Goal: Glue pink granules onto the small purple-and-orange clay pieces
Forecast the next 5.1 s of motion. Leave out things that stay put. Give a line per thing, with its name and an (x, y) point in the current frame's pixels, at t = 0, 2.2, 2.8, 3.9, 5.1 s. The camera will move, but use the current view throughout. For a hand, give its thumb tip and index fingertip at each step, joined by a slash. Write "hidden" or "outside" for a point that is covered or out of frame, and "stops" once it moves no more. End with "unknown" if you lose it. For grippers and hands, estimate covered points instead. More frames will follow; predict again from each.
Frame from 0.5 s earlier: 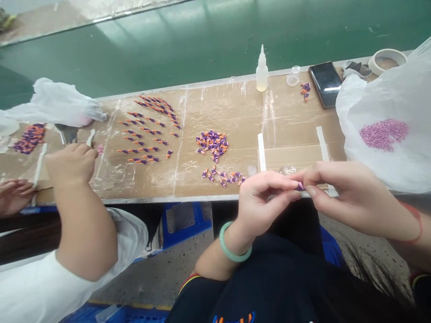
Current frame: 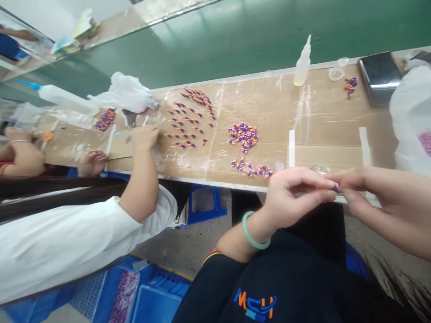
bunch of purple-and-orange clay pieces: (251, 168) (251, 168) (263, 172) (264, 217) (281, 54)
left hand: (341, 198)/(340, 193) (248, 161)/(255, 158) (226, 181)/(239, 180) (269, 190)/(272, 187) (290, 21)/(286, 25)
right hand: (345, 191)/(334, 196) (331, 211)/(322, 209) (271, 172)/(267, 155) (264, 210)/(256, 208) (313, 213)/(304, 209)

